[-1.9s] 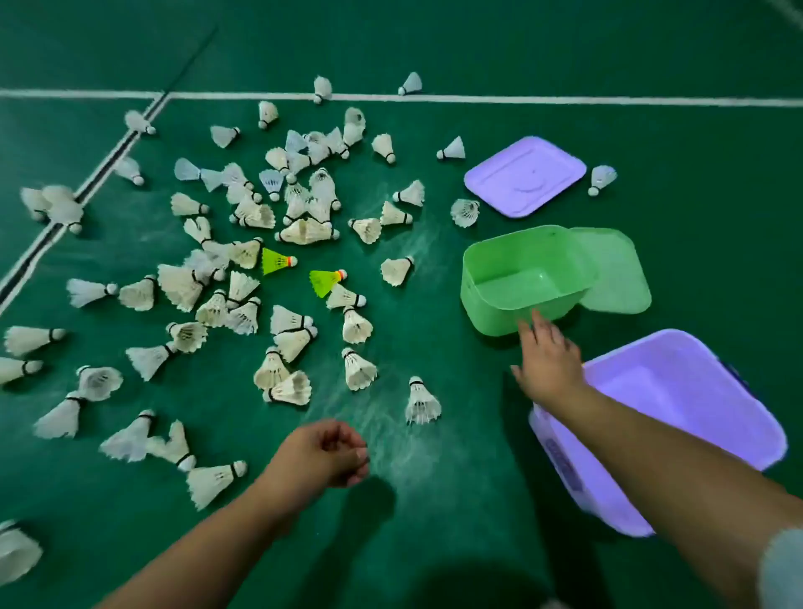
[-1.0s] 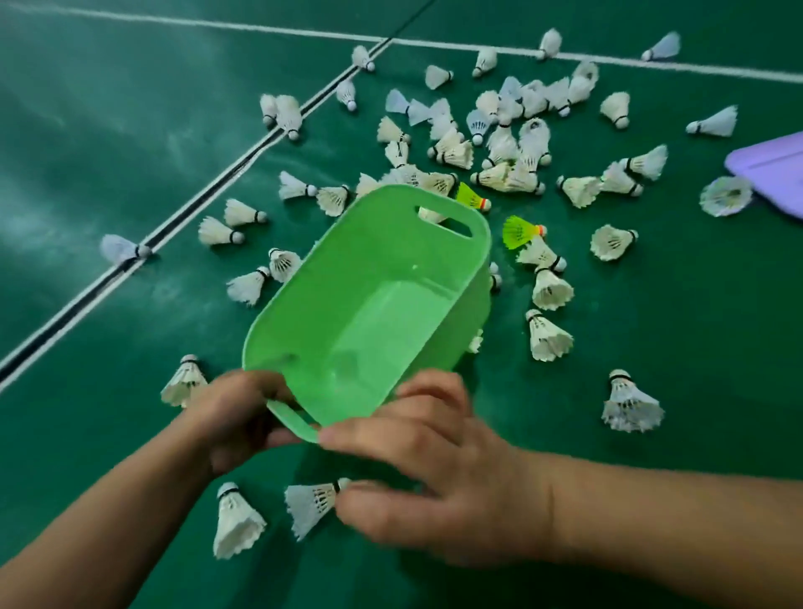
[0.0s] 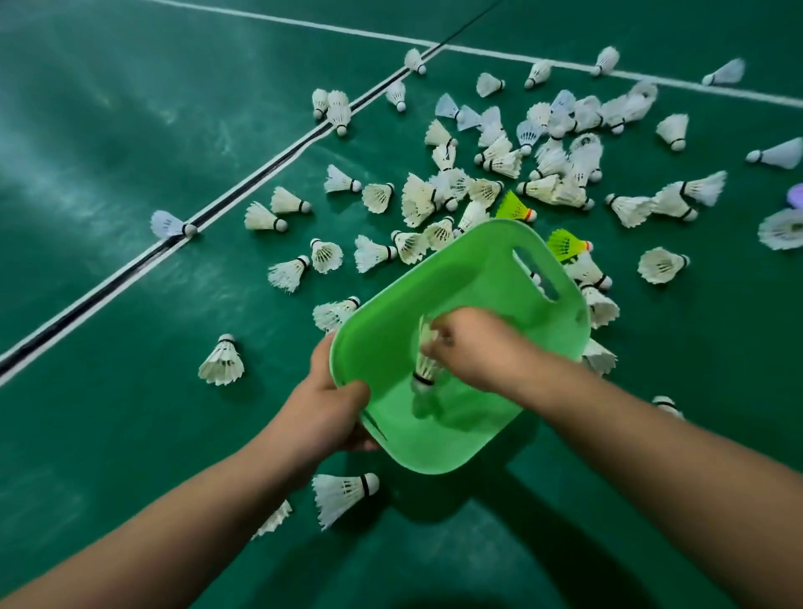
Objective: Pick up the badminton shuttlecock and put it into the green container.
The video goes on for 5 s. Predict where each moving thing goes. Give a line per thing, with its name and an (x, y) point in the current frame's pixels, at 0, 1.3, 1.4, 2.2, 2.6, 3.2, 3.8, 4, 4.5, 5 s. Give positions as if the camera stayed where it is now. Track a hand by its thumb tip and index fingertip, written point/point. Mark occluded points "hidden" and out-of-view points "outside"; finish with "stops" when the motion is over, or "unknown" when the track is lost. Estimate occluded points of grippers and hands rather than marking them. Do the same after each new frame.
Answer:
green plastic container: (459, 345) (531, 350) (531, 351) (461, 366) (191, 348) (182, 392) (148, 399) (70, 396) (87, 428) (146, 475)
white feather shuttlecock: (427, 358) (491, 381) (491, 380) (394, 392) (242, 386) (234, 423) (186, 439) (146, 436) (158, 466) (191, 503)
white feather shuttlecock: (668, 407) (757, 217) (646, 285) (422, 370) (259, 354) (247, 391) (212, 410) (165, 399) (174, 431) (216, 473)
white feather shuttlecock: (343, 495) (343, 495) (343, 495) (343, 495) (343, 495) (283, 368) (251, 386) (186, 372) (194, 404) (242, 449)
white feather shuttlecock: (272, 517) (272, 517) (272, 517) (272, 517) (272, 517) (272, 517) (272, 517) (272, 517) (222, 495) (266, 408)
left hand: (361, 392)/(366, 328) (422, 383)/(416, 314) (421, 384)/(412, 311) (350, 400)/(348, 325) (133, 435)/(120, 376) (138, 469)/(121, 409) (87, 471)/(82, 414) (33, 478)/(32, 428) (41, 518)/(42, 467) (80, 521)/(101, 475)
right hand: (421, 345)/(428, 351) (749, 217)/(761, 217) (647, 271)/(655, 274) (441, 367)/(443, 357) (278, 390)/(296, 382) (292, 378)/(290, 377) (259, 377)/(241, 375) (190, 366)/(196, 360) (216, 477)/(205, 476) (282, 393)/(275, 383)

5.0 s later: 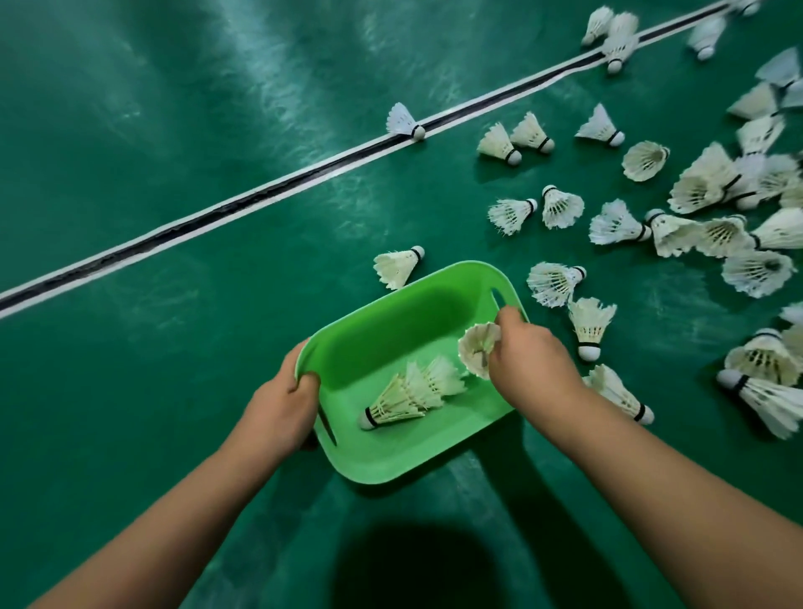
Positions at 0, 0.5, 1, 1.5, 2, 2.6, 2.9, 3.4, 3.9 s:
green plastic container: (412, 373) (436, 386) (323, 337) (255, 259) (279, 239) (553, 243) (533, 267) (442, 258) (468, 274)
white feather shuttlecock: (390, 404) (387, 396) (314, 367) (257, 293) (306, 268) (524, 316) (507, 337) (453, 316) (474, 330)
white feather shuttlecock: (419, 389) (423, 395) (339, 347) (267, 269) (306, 242) (371, 260) (406, 270) (466, 286) (490, 298)
white feather shuttlecock: (443, 377) (439, 392) (363, 335) (280, 254) (310, 227) (462, 258) (554, 276) (470, 271) (495, 281)
white feather shuttlecock: (479, 349) (463, 381) (380, 309) (276, 224) (301, 190) (590, 227) (572, 244) (489, 241) (512, 251)
white feather shuttlecock: (398, 266) (398, 266) (398, 266) (398, 266) (472, 141) (461, 300) (454, 339) (402, 321) (424, 333)
white feather shuttlecock: (590, 326) (590, 326) (590, 326) (590, 326) (590, 326) (590, 326) (590, 326) (590, 326) (550, 257)
left hand: (309, 373)/(328, 340) (326, 379)/(335, 328) (227, 359)/(249, 336) (199, 315)/(182, 296) (251, 324)/(246, 300) (467, 306)/(468, 267) (450, 321)/(449, 275) (394, 324)/(387, 282) (419, 332)/(416, 286)
right hand: (510, 343)/(502, 329) (498, 397)/(483, 410) (414, 287)/(402, 273) (404, 257)/(363, 231) (441, 132)/(456, 145) (472, 256)/(488, 254) (452, 307)/(463, 292) (593, 311)/(595, 299) (568, 252)/(580, 246)

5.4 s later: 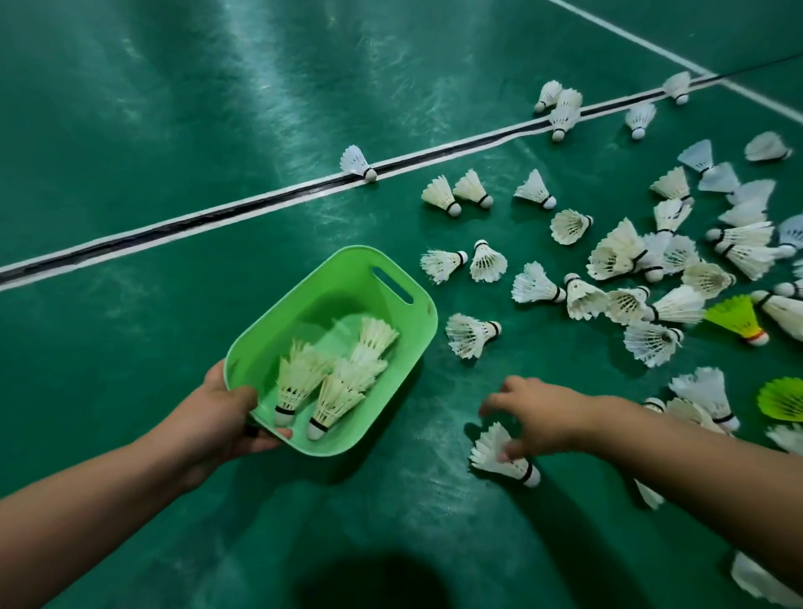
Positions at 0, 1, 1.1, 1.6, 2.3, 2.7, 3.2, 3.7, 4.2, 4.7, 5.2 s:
green plastic container: (331, 350) (392, 374) (386, 369) (349, 368) (412, 342) (430, 351) (440, 326) (534, 367) (557, 394) (564, 409) (522, 380)
white feather shuttlecock: (334, 404) (384, 422) (381, 422) (365, 423) (404, 388) (411, 399) (460, 398) (532, 420) (529, 419) (527, 428) (519, 443)
white feather shuttlecock: (353, 375) (401, 390) (406, 392) (377, 389) (419, 355) (433, 367) (479, 368) (555, 398) (560, 404) (560, 416) (544, 417)
white feather shuttlecock: (365, 360) hidden hidden (385, 369) (432, 333) (443, 351) (492, 353) (573, 384) (582, 393) (582, 407) (563, 404)
white feather shuttlecock: (375, 337) (434, 346) (427, 345) (393, 339) (439, 307) (472, 318) (506, 330) (591, 363) (606, 377) (609, 394) (579, 382)
white feather shuttlecock: (292, 389) (348, 412) (346, 412) (325, 416) (363, 389) (373, 401) (428, 390) (503, 405) (503, 403) (501, 414) (488, 429)
white feather shuttlecock: (305, 365) (357, 389) (355, 389) (331, 383) (371, 352) (377, 366) (437, 342) (509, 368) (516, 377) (516, 387) (501, 383)
white feather shuttlecock: (502, 455) (369, 370) (372, 363) (343, 345) (387, 312) (383, 330) (460, 324) (545, 352) (555, 360) (555, 373) (537, 364)
white feather shuttlecock: (470, 334) hidden hidden (468, 324) (427, 257) (400, 302) (460, 311) (544, 339) (560, 346) (559, 360) (533, 355)
white feather shuttlecock: (693, 417) (693, 417) (693, 417) (693, 417) (693, 417) (693, 417) (693, 417) (637, 371) (581, 326) (561, 355) (553, 345)
left hand: (264, 406)/(276, 361) (309, 419)/(315, 368) (305, 416)/(324, 386) (264, 434)/(286, 423) (330, 424)/(345, 379) (338, 420)/(360, 378) (362, 373)/(377, 353) (448, 388)/(470, 378) (457, 395)/(492, 373) (460, 403)/(481, 361) (430, 399)/(451, 402)
right hand: (496, 448)/(488, 415) (363, 359)/(374, 360) (369, 325)/(386, 335) (475, 336)/(476, 330) (434, 271)/(427, 270) (411, 288)/(407, 293) (656, 333)/(667, 331) (653, 422)/(637, 414) (623, 319)/(612, 318) (590, 359)/(595, 373) (705, 330)/(696, 321)

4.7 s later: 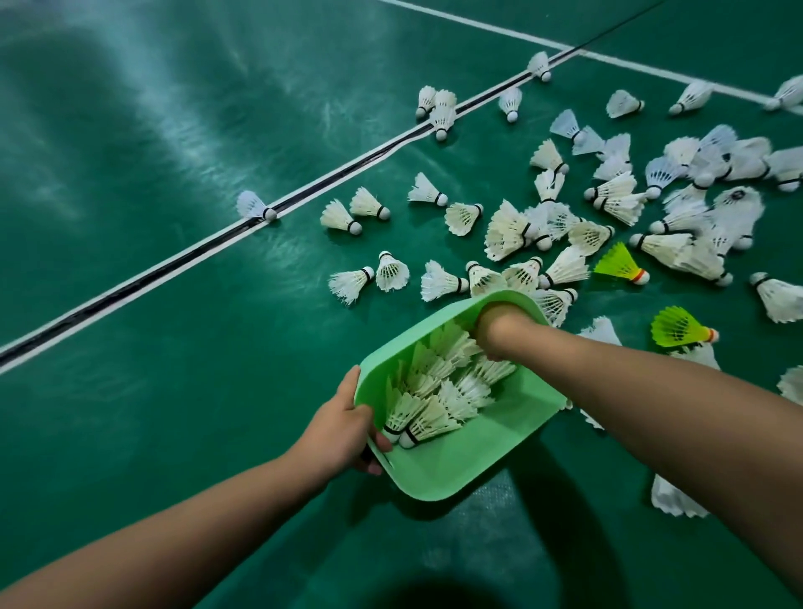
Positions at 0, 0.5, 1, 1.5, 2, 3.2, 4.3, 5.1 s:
green plastic container: (459, 394) (421, 377) (429, 378) (459, 382) (435, 390) (490, 384) (510, 379) (515, 385)
white feather shuttlecock: (430, 422) (429, 438) (434, 436) (465, 444) (444, 451) (484, 448) (517, 442) (530, 450)
white feather shuttlecock: (457, 402) (447, 406) (453, 404) (460, 413) (466, 423) hidden (536, 414) (550, 419)
white feather shuttlecock: (474, 388) (462, 389) (467, 389) (474, 397) (480, 405) hidden (550, 398) (562, 400)
white feather shuttlecock: (494, 369) (471, 364) (479, 364) (498, 363) (493, 380) (530, 368) (563, 372) (571, 375)
white feather shuttlecock: (401, 416) (395, 433) (401, 430) (428, 437) (409, 443) (449, 439) (483, 433) (495, 441)
white feather shuttlecock: (422, 384) (410, 384) (415, 383) (422, 389) (430, 394) hidden (499, 384) (508, 392)
white feather shuttlecock: (438, 364) (425, 360) (431, 359) (439, 364) (448, 369) hidden (517, 361) (523, 365)
white feather shuttlecock: (449, 349) (430, 350) (437, 349) hidden hidden hidden hidden hidden
white feather shuttlecock: (462, 342) (440, 337) (447, 335) (462, 345) (464, 349) (498, 345) (533, 341) (537, 346)
white feather shuttlecock: (548, 383) (548, 383) (579, 249) (394, 402) (375, 415) (419, 416) (453, 412) (462, 424)
white feather shuttlecock: (601, 395) (601, 395) (601, 395) (601, 395) (601, 395) (414, 387) (462, 387) (473, 401)
white feather shuttlecock: (676, 497) (676, 497) (676, 497) (676, 497) (676, 497) (676, 497) (688, 457) (466, 375)
left hand: (360, 417)/(379, 370) (336, 420)/(357, 418) (344, 417)/(365, 417) (380, 409)/(397, 426) (350, 407)/(365, 421) (406, 421)/(427, 428) (426, 420)/(447, 441) (444, 430)/(466, 447)
right hand: (486, 339)/(491, 351) (561, 288)/(556, 282) (601, 241)/(592, 232) (413, 381)/(409, 376) (470, 292)/(487, 313) (434, 372)/(431, 380) (696, 447)/(681, 447) (546, 273)/(560, 276)

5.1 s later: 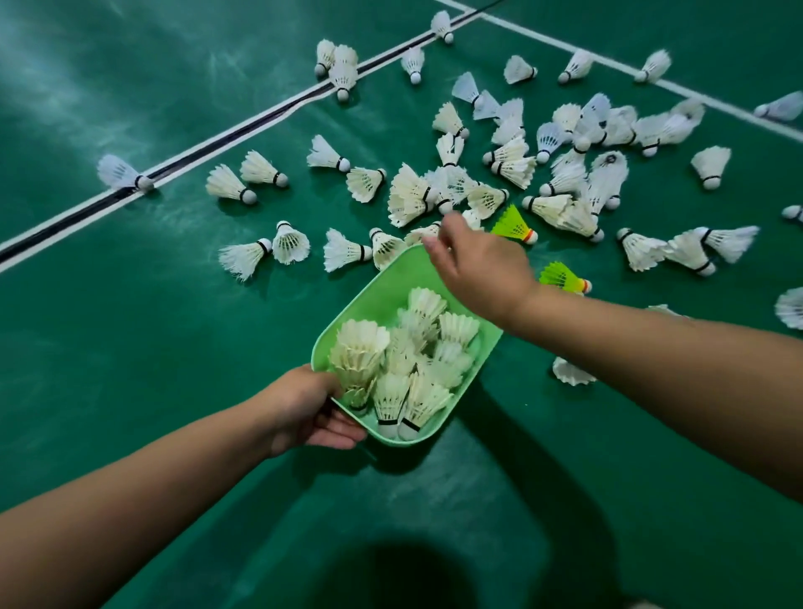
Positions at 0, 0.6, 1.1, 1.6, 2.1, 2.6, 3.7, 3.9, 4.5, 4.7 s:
green plastic container: (408, 345) (436, 332) (437, 332) (434, 332) (440, 333) (443, 331) (652, 287) (694, 291) (723, 255) (713, 226)
white feather shuttlecock: (423, 406) (446, 394) (447, 393) (448, 392) (450, 390) hidden (640, 312) hidden hidden hidden
white feather shuttlecock: (440, 374) (461, 363) hidden hidden hidden hidden hidden hidden hidden hidden
white feather shuttlecock: (450, 355) (471, 345) hidden hidden hidden hidden hidden hidden hidden hidden
white feather shuttlecock: (458, 330) (479, 321) (476, 322) (480, 323) (481, 321) (479, 321) (695, 284) (713, 274) (767, 240) (785, 228)
white feather shuttlecock: (390, 402) (413, 389) hidden hidden hidden hidden hidden hidden hidden hidden
white feather shuttlecock: (401, 353) (423, 342) hidden hidden hidden hidden hidden hidden hidden hidden
white feather shuttlecock: (414, 325) (437, 318) hidden hidden hidden hidden hidden hidden hidden hidden
white feather shuttlecock: (425, 305) (447, 296) (443, 298) (448, 296) (450, 295) (448, 295) (679, 250) (730, 261) (759, 224) (766, 200)
white feather shuttlecock: (355, 389) (380, 377) hidden hidden hidden hidden hidden hidden hidden hidden
white feather shuttlecock: (355, 365) (380, 355) hidden hidden hidden hidden hidden hidden hidden hidden
white feather shuttlecock: (361, 342) (392, 330) (387, 334) (389, 332) (391, 328) (389, 327) (682, 212) (697, 233) (712, 192) (712, 169)
white feather shuttlecock: (573, 369) (564, 291) (409, 397) (409, 393) (411, 393) hidden (602, 302) (640, 313) (650, 271) (654, 257)
white feather shuttlecock: (569, 311) (569, 311) (569, 311) (565, 285) (560, 262) (401, 386) (590, 298) (638, 306) (662, 266) (665, 244)
white feather shuttlecock: hidden hidden hidden hidden hidden hidden outside (719, 309) (676, 311) (688, 289)
yellow shuttlecock: (563, 279) (563, 279) (563, 279) (555, 276) (548, 274) (590, 248) stops
left hand: (339, 398)/(362, 412) (360, 384)/(383, 397) (360, 386)/(382, 400) (362, 384)/(383, 397) (366, 381)/(384, 389) (366, 378)/(373, 390) (560, 269)/(575, 266) (607, 272)/(623, 272) (634, 226)/(635, 230) (644, 206)/(636, 214)
right hand: (424, 231)/(441, 234) (579, 284)/(577, 281) (419, 373)/(415, 380) (473, 245)/(481, 262) (570, 257)/(579, 270) (409, 392)/(417, 389) outside (734, 274)/(746, 278) (709, 270)/(720, 271) outside

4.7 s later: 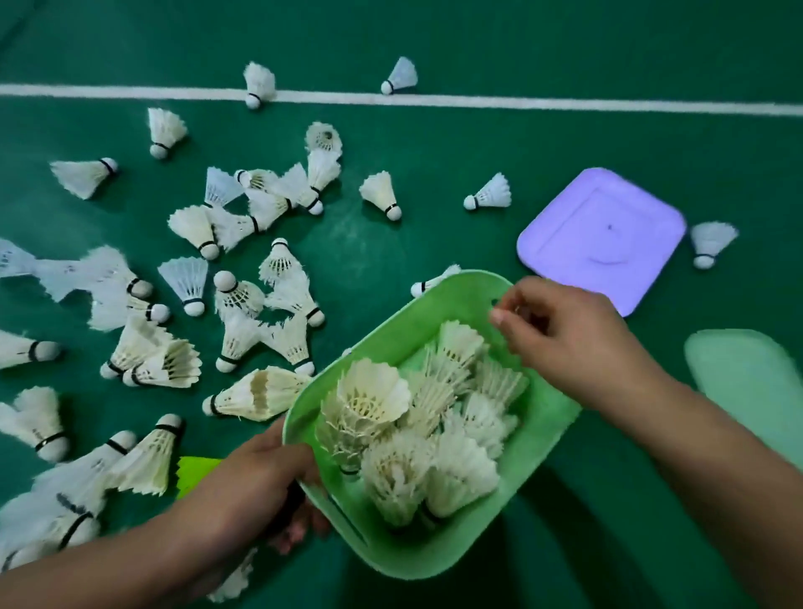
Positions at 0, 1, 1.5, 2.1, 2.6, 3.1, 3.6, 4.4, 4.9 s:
green plastic container: (430, 423) (397, 282) (403, 310) (407, 304) (419, 308) (418, 342) (225, 265) (340, 341) (293, 326)
white feather shuttlecock: (499, 383) (451, 252) (458, 264) (467, 278) (471, 283) (392, 257) (307, 228) hidden hidden
white feather shuttlecock: (459, 344) (413, 223) (425, 256) (425, 255) (430, 259) (347, 238) (252, 215) (356, 272) (305, 259)
white feather shuttlecock: (371, 394) (334, 277) (352, 311) (354, 310) (362, 316) (362, 338) (162, 291) (276, 339) (230, 334)
white feather shuttlecock: (397, 493) (384, 363) (409, 405) (412, 393) (418, 401) (400, 430) hidden hidden hidden
white feather shuttlecock: (397, 466) (383, 333) (404, 376) (409, 366) (415, 372) (400, 403) (236, 348) (316, 408) (280, 391)
white feather shuttlecock: (458, 475) (428, 332) (455, 373) (450, 370) (454, 376) (443, 414) (293, 333) (368, 413) (334, 391)
white feather shuttlecock: hidden (438, 413) (489, 298) (479, 330) (482, 338) (464, 386) (433, 384) (383, 381) (341, 356)
white feather shuttlecock: (546, 316) (546, 316) (546, 316) (546, 316) (579, 161) (434, 344) (296, 268) (383, 352) (348, 328)
white feather shuttlecock: hidden hidden hidden hidden hidden hidden (418, 331) (385, 316) (356, 294)
left hand: (330, 482)/(333, 467) (305, 356)/(320, 354) (324, 395)/(341, 397) (334, 386)/(351, 393) (338, 391)/(349, 386) (326, 412)/(341, 404) (147, 381)/(165, 387) (240, 424)/(253, 413) (203, 425)/(210, 418)
right hand: (486, 313)/(493, 324) (434, 380)/(425, 368) (474, 264)/(460, 250) (547, 254)/(555, 229) (581, 179)/(587, 161) (418, 326)/(427, 309) (421, 344)/(401, 305) (369, 293)/(389, 304) (439, 278)/(436, 282)

